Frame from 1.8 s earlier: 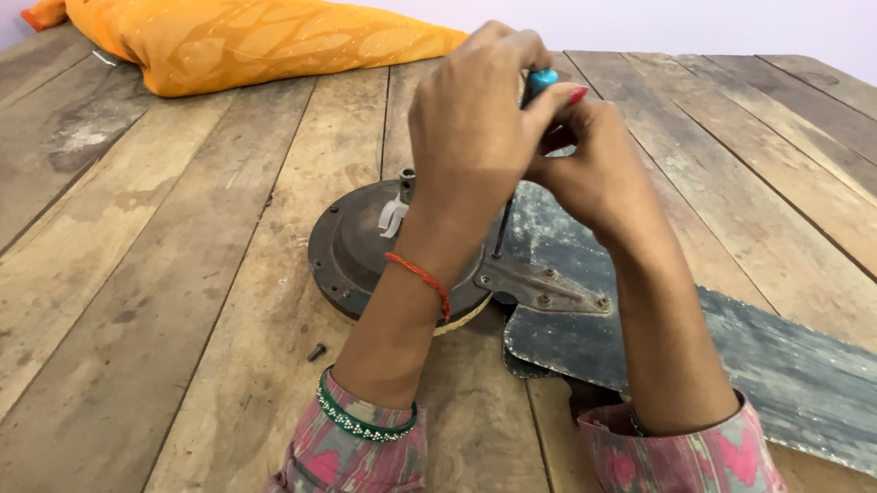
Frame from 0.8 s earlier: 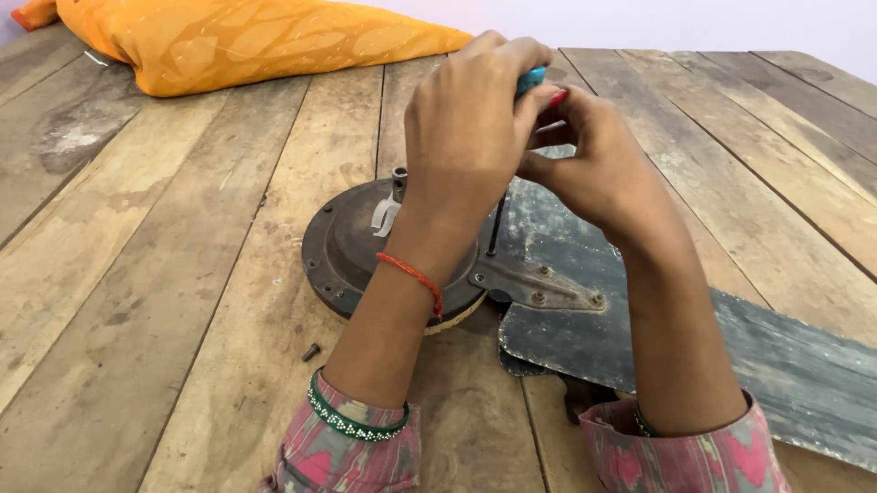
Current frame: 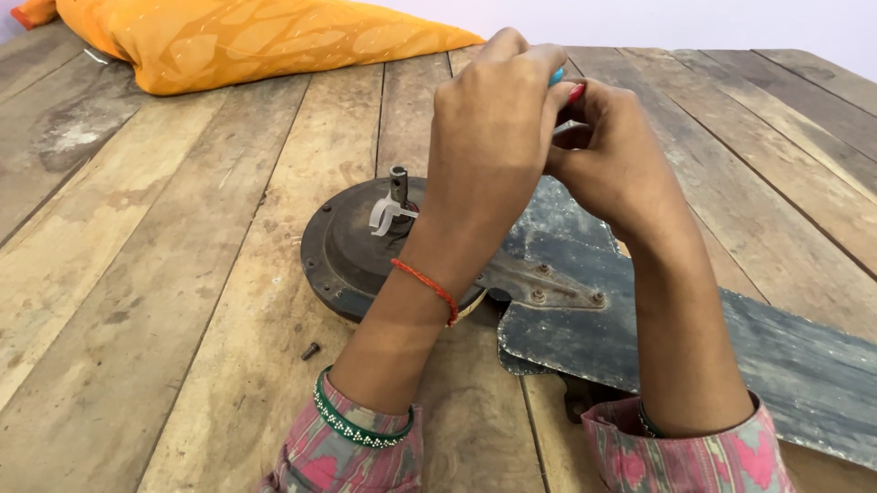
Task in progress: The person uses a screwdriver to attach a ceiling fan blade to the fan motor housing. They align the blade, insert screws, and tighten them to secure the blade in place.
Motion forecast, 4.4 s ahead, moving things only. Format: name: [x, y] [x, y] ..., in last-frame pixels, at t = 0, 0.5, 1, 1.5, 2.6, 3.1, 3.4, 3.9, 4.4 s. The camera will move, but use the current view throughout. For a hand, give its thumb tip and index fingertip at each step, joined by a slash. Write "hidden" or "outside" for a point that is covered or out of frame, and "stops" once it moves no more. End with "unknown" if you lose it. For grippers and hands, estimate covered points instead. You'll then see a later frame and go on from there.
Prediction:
blue-handled screwdriver: [556, 77] [557, 76] [552, 73] [497, 236] [512, 195] [524, 136] [527, 140] [536, 104] [524, 137]
left hand: [569, 77]/[558, 67] [571, 76]/[554, 73] [563, 72]/[552, 66] [555, 79]/[560, 64] [557, 76]/[542, 73] [549, 74]/[537, 61] [558, 89]/[532, 71] [560, 118]/[519, 33] [489, 323]/[475, 205]
right hand: [520, 147]/[527, 125] [521, 144]/[528, 122] [520, 143]/[527, 116] [524, 164]/[529, 146] [518, 169]/[517, 146] [514, 165]/[508, 128] [511, 146]/[525, 119] [526, 139]/[526, 124] [507, 145]/[555, 40]

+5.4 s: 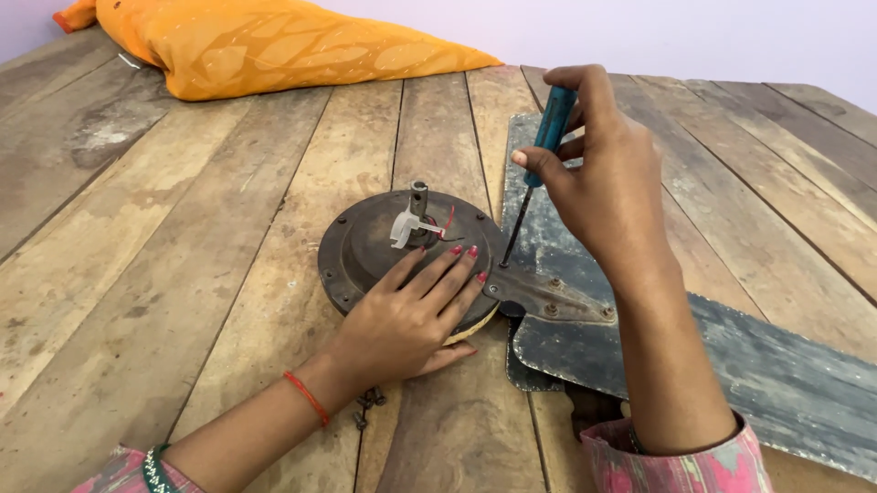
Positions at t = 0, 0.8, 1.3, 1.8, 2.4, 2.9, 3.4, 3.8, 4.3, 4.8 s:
blue-handled screwdriver: [541, 148] [532, 167] [527, 168] [535, 162] [543, 162] [542, 167] [552, 166] stops
right hand: [516, 155]/[553, 87] [508, 141]/[527, 103] [525, 126]/[534, 94] [548, 116]/[542, 93] [538, 132]/[550, 91] [520, 141]/[549, 99] [539, 130]/[561, 96] [535, 133]/[593, 82] [540, 130]/[591, 92] [542, 132]/[593, 95]

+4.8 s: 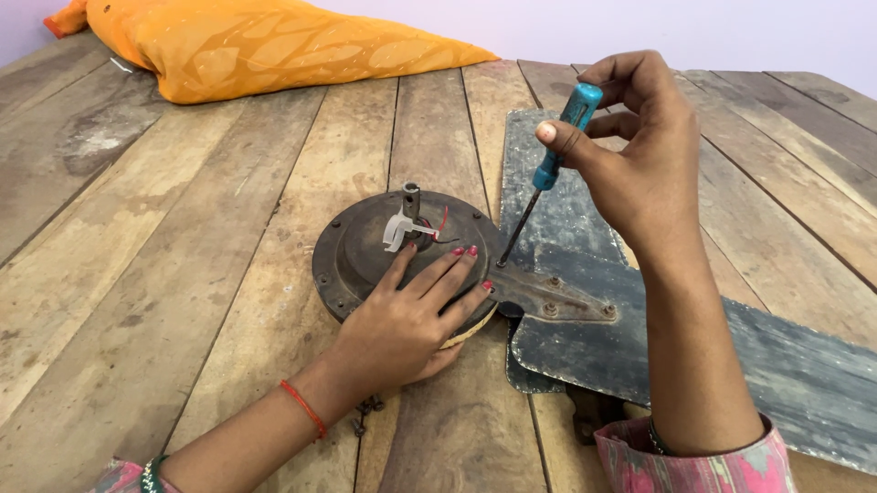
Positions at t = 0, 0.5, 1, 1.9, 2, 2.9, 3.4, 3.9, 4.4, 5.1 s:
blue-handled screwdriver: [552, 163] [552, 162] [550, 162] [552, 165] [578, 165] [557, 162] [593, 140] [564, 168] [578, 159] [574, 161]
right hand: [536, 130]/[587, 89] [538, 127]/[587, 88] [538, 127]/[585, 89] [563, 140]/[567, 105] [600, 142]/[594, 108] [564, 134]/[577, 77] [610, 97]/[642, 45] [574, 138]/[593, 94] [586, 128]/[621, 95] [578, 130]/[616, 103]

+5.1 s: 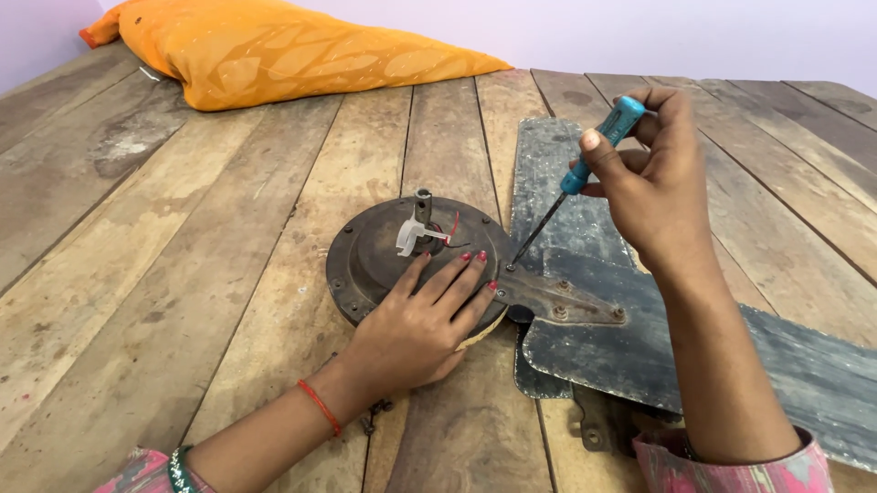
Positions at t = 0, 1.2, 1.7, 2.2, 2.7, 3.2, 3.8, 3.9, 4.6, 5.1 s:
blue-handled screwdriver: [584, 167] [566, 172] [567, 170] [571, 158] [584, 167] [572, 173] [570, 173] [569, 173] [556, 161] [535, 162]
right hand: [588, 136]/[627, 109] [547, 158]/[564, 101] [575, 156]/[561, 101] [559, 166]/[582, 89] [584, 150]/[602, 87] [570, 159]/[588, 88] [570, 160]/[577, 92] [569, 162]/[576, 94] [534, 170]/[567, 88] [517, 165]/[529, 102]

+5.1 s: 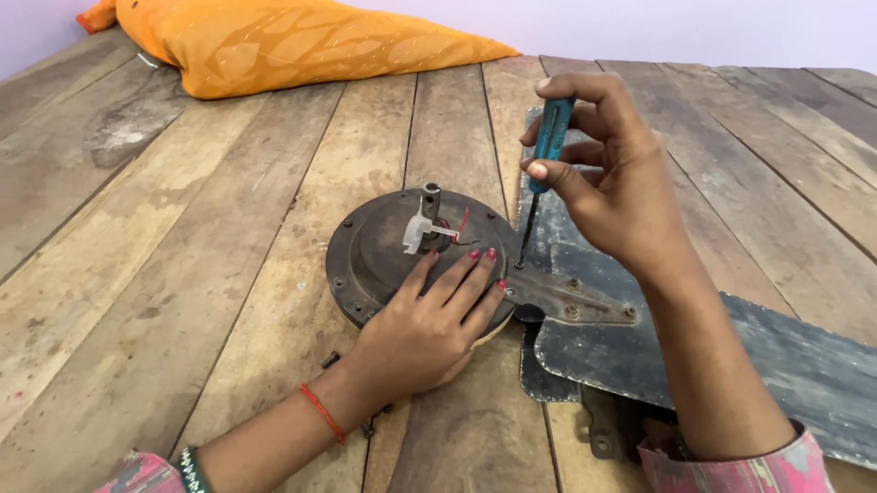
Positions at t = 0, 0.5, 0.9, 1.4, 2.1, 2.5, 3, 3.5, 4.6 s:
blue-handled screwdriver: [544, 159] [540, 160] [569, 161] [583, 153] [568, 157] [551, 163] [559, 161] [578, 159] [569, 155]
right hand: [525, 162]/[538, 96] [526, 169]/[531, 84] [553, 149]/[582, 87] [587, 142]/[587, 84] [565, 135]/[571, 91] [562, 140]/[543, 105] [547, 125]/[563, 91] [590, 118]/[585, 83] [583, 130]/[580, 98]

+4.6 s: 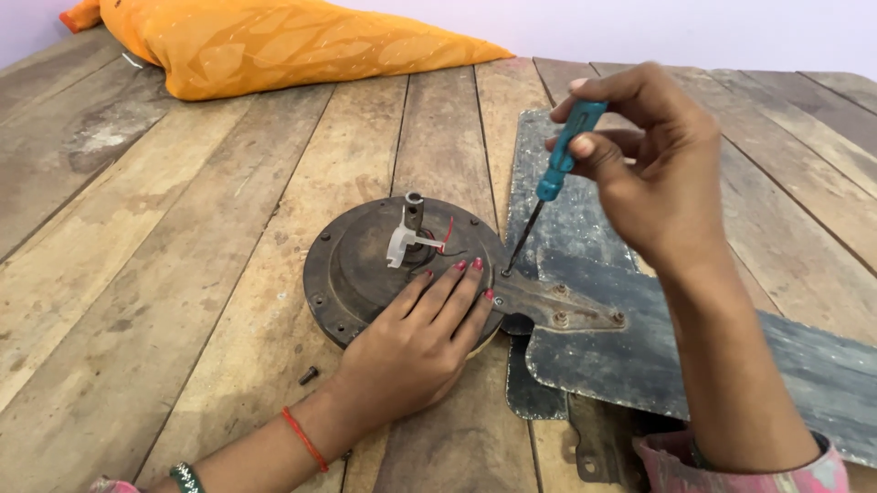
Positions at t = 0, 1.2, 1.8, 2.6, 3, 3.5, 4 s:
blue-handled screwdriver: [559, 166] [566, 174] [569, 176] [542, 174] stops
right hand: [574, 140]/[571, 107] [566, 141]/[601, 116] [569, 125]/[615, 119] [556, 151]/[538, 107] [530, 152]/[547, 91] [546, 139]/[567, 88] [547, 161]/[545, 99]

